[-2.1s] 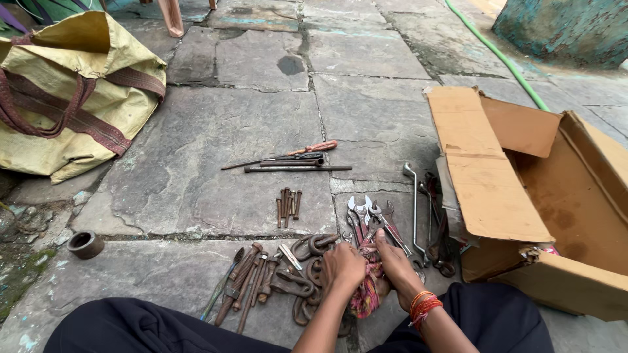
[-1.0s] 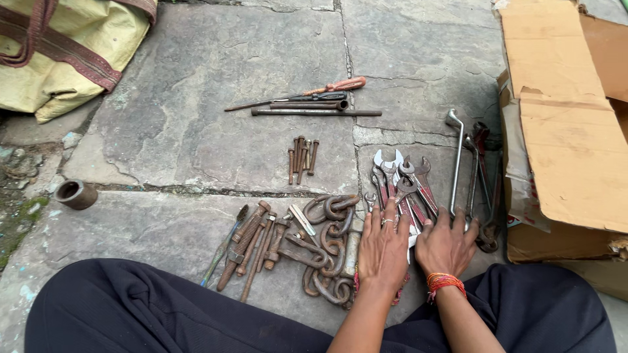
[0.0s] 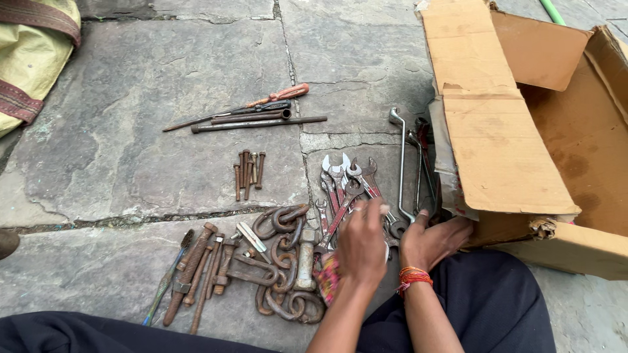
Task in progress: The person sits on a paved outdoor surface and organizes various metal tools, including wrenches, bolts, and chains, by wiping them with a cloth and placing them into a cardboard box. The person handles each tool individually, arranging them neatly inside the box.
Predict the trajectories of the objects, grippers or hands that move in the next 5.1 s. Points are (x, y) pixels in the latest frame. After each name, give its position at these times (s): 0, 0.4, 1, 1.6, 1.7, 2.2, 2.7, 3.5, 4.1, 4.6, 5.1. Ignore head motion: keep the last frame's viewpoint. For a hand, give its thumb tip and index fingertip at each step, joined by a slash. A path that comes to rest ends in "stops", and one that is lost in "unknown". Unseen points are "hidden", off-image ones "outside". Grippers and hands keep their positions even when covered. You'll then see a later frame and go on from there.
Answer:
pink patterned cloth: (329, 275) (382, 256) (390, 249) (412, 271) (409, 270) (407, 261) (423, 220) (425, 216) (418, 190) (415, 179) (413, 191)
long silver ring spanner: (401, 165) (401, 165) (401, 165) (401, 165) (401, 165) (401, 165) (401, 165) (401, 165) (401, 165) (401, 165) (393, 154)
red ring spanner: (425, 157) (425, 157) (425, 157) (425, 157) (425, 157) (425, 157) (425, 157) (425, 157) (425, 157) (425, 157) (417, 141)
slim steel ring spanner: (419, 175) (419, 175) (419, 175) (419, 175) (419, 175) (419, 175) (419, 175) (419, 175) (419, 175) (419, 175) (406, 144)
rusty reddish ring spanner: (435, 201) (443, 178) (432, 182) (431, 182) (433, 180) (438, 175) hidden hidden hidden hidden hidden
left hand: (372, 225)/(377, 203) (485, 227)/(462, 231) (496, 229)/(480, 225) (407, 221)/(402, 216) (400, 232)/(394, 222) (398, 238)/(395, 223) (441, 176)/(441, 158) (447, 159)/(442, 168) (415, 136)/(397, 132) (417, 200)/(408, 177) (404, 185)/(400, 197)
right hand: (425, 211)/(465, 213) (454, 193)/(472, 202) (458, 185)/(466, 192) (424, 204)/(429, 205) (412, 202)/(429, 200) (421, 201)/(432, 207) (446, 185)/(441, 176) (447, 184)/(440, 175) (457, 184)/(470, 173) (412, 198)/(428, 177) (408, 180)/(414, 188)

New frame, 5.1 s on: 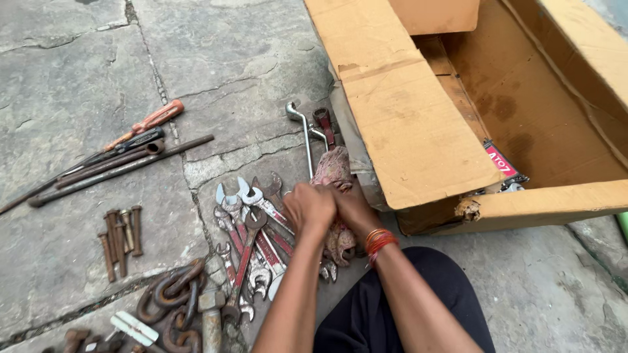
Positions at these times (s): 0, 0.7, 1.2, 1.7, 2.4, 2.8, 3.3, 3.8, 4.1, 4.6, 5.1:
pink patterned cloth: (336, 191) (338, 240) (349, 235) (354, 248) (210, 336) outside outside outside outside (231, 352) (253, 312)
open cardboard box: (481, 110) (481, 110) (481, 110) (481, 110) (481, 110) (481, 110) (481, 110) (481, 110) (481, 110) (481, 110) (464, 104)
long silver ring spanner: (308, 152) (327, 167) (347, 164) (343, 157) (341, 192) stops
red ring spanner: (327, 132) (316, 154) (332, 150) (329, 143) (325, 161) stops
slim steel ring spanner: (319, 137) (308, 160) (341, 159) (336, 175) (328, 199) stops
left hand: (321, 190)/(322, 202) (341, 174)/(330, 187) (351, 186)/(339, 185) (358, 173)/(353, 175) (234, 216)/(225, 231) (236, 239)/(224, 244) (246, 301)/(227, 286) (239, 296)/(231, 285) (246, 273)/(233, 266) (215, 267)/(188, 271) (247, 247)/(181, 239)
right hand: (326, 182)/(339, 183) (339, 195)/(331, 202) (343, 199)/(334, 207) (363, 179)/(382, 171) (324, 212)/(333, 212) (253, 283)/(258, 265) (252, 328)/(263, 304) (252, 310)/(261, 292) (261, 296)/(264, 278) (420, 187)/(441, 174) (429, 184)/(464, 181)

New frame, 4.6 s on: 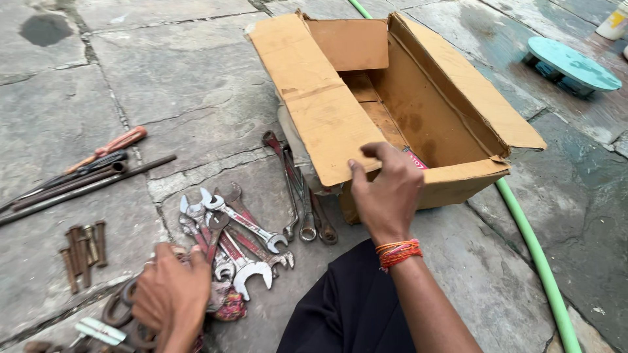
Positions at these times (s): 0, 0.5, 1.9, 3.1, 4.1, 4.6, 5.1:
pink patterned cloth: (222, 299) (231, 286) (157, 303) stops
open cardboard box: (391, 120) (387, 118) (401, 120) (191, 64) outside outside outside
left hand: (197, 252)/(172, 261) (223, 240)/(162, 237) (359, 147)/(347, 145) (126, 163)/(119, 160) outside outside (192, 306)/(182, 291)
right hand: (353, 162)/(366, 151) (362, 166)/(388, 166) (368, 207)/(371, 197) (234, 214)/(219, 202) (91, 256)/(61, 258) (69, 280)/(28, 254) (206, 276)/(209, 245)

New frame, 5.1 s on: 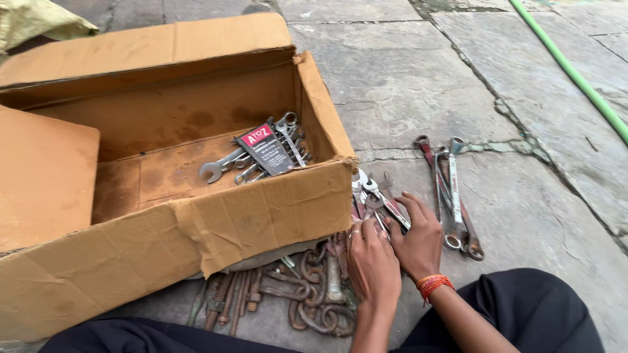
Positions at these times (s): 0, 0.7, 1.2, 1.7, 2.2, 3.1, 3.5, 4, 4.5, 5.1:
bunch of open-end wrenches: (388, 203) (388, 203) (388, 203) (400, 205) (428, 190) (391, 199) (395, 198) (440, 196) (458, 182) (490, 173)
left hand: (384, 236)/(375, 224) (401, 238)/(385, 211) (361, 248)/(359, 219) (406, 217)/(396, 189) (422, 198)/(416, 197) (395, 215)/(394, 215) (393, 219)/(391, 217) (423, 198)/(430, 209) (467, 172)/(472, 179) (513, 174)/(510, 178)
right hand: (389, 221)/(400, 198) (404, 230)/(416, 219) (408, 226)/(419, 217) (414, 225)/(422, 222) (437, 211)/(436, 213) (403, 215)/(417, 213) (403, 220)/(420, 220) (443, 195)/(433, 196) (459, 202)/(466, 175) (546, 106)/(507, 111)

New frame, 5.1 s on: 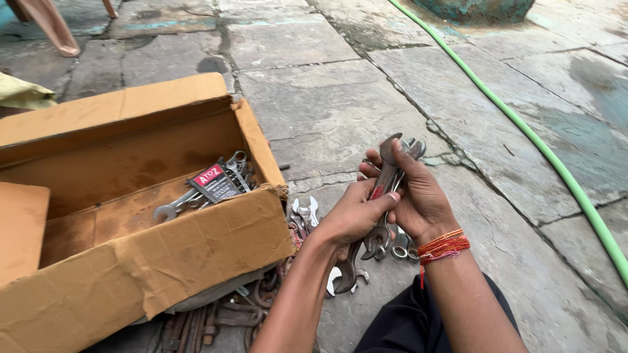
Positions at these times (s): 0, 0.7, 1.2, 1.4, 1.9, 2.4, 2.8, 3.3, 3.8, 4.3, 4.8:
bunch of open-end wrenches: (383, 196) (245, 177) (212, 150) (215, 165) (189, 215) (174, 240) (166, 238) (160, 234) (138, 246) (134, 248) (90, 239)
left hand: (398, 195)/(401, 198) (241, 220)/(230, 190) (202, 180)/(209, 166) (222, 192)/(228, 174) (179, 234)/(192, 224) (172, 257)/(191, 243) (180, 244)/(189, 241) (179, 241)/(186, 238) (167, 250)/(155, 248) (162, 239)/(167, 235) (185, 202)/(191, 193)
right hand: (404, 142)/(383, 147) (292, 116)/(287, 122) (245, 134)/(245, 124) (236, 150)/(241, 141) (213, 210)/(220, 197) (215, 231)/(223, 226) (212, 233)/(203, 225) (203, 237)/(195, 225) (192, 242)/(173, 232) (203, 224)/(183, 236) (198, 195)/(196, 191)

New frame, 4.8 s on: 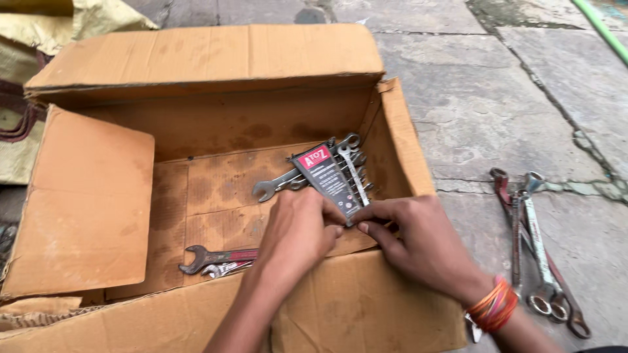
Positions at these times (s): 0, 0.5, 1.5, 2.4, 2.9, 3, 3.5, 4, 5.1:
long silver ring spanner: (537, 245) (537, 245) (548, 233) (586, 240) (614, 238) outside (594, 207) (445, 183) (349, 196)
left hand: (339, 227)/(344, 212) (541, 198)/(545, 181) (524, 271)/(520, 262) (574, 222)/(565, 239) (550, 167)/(586, 184) (555, 161)/(596, 180) (522, 137)/(520, 122) (323, 165)/(325, 150) (273, 251)/(284, 261)
right hand: (364, 225)/(355, 215) (551, 196)/(552, 187) (538, 268)/(553, 261) (602, 277)/(613, 271) outside outside outside (603, 197)/(573, 182) (407, 107)/(402, 120)

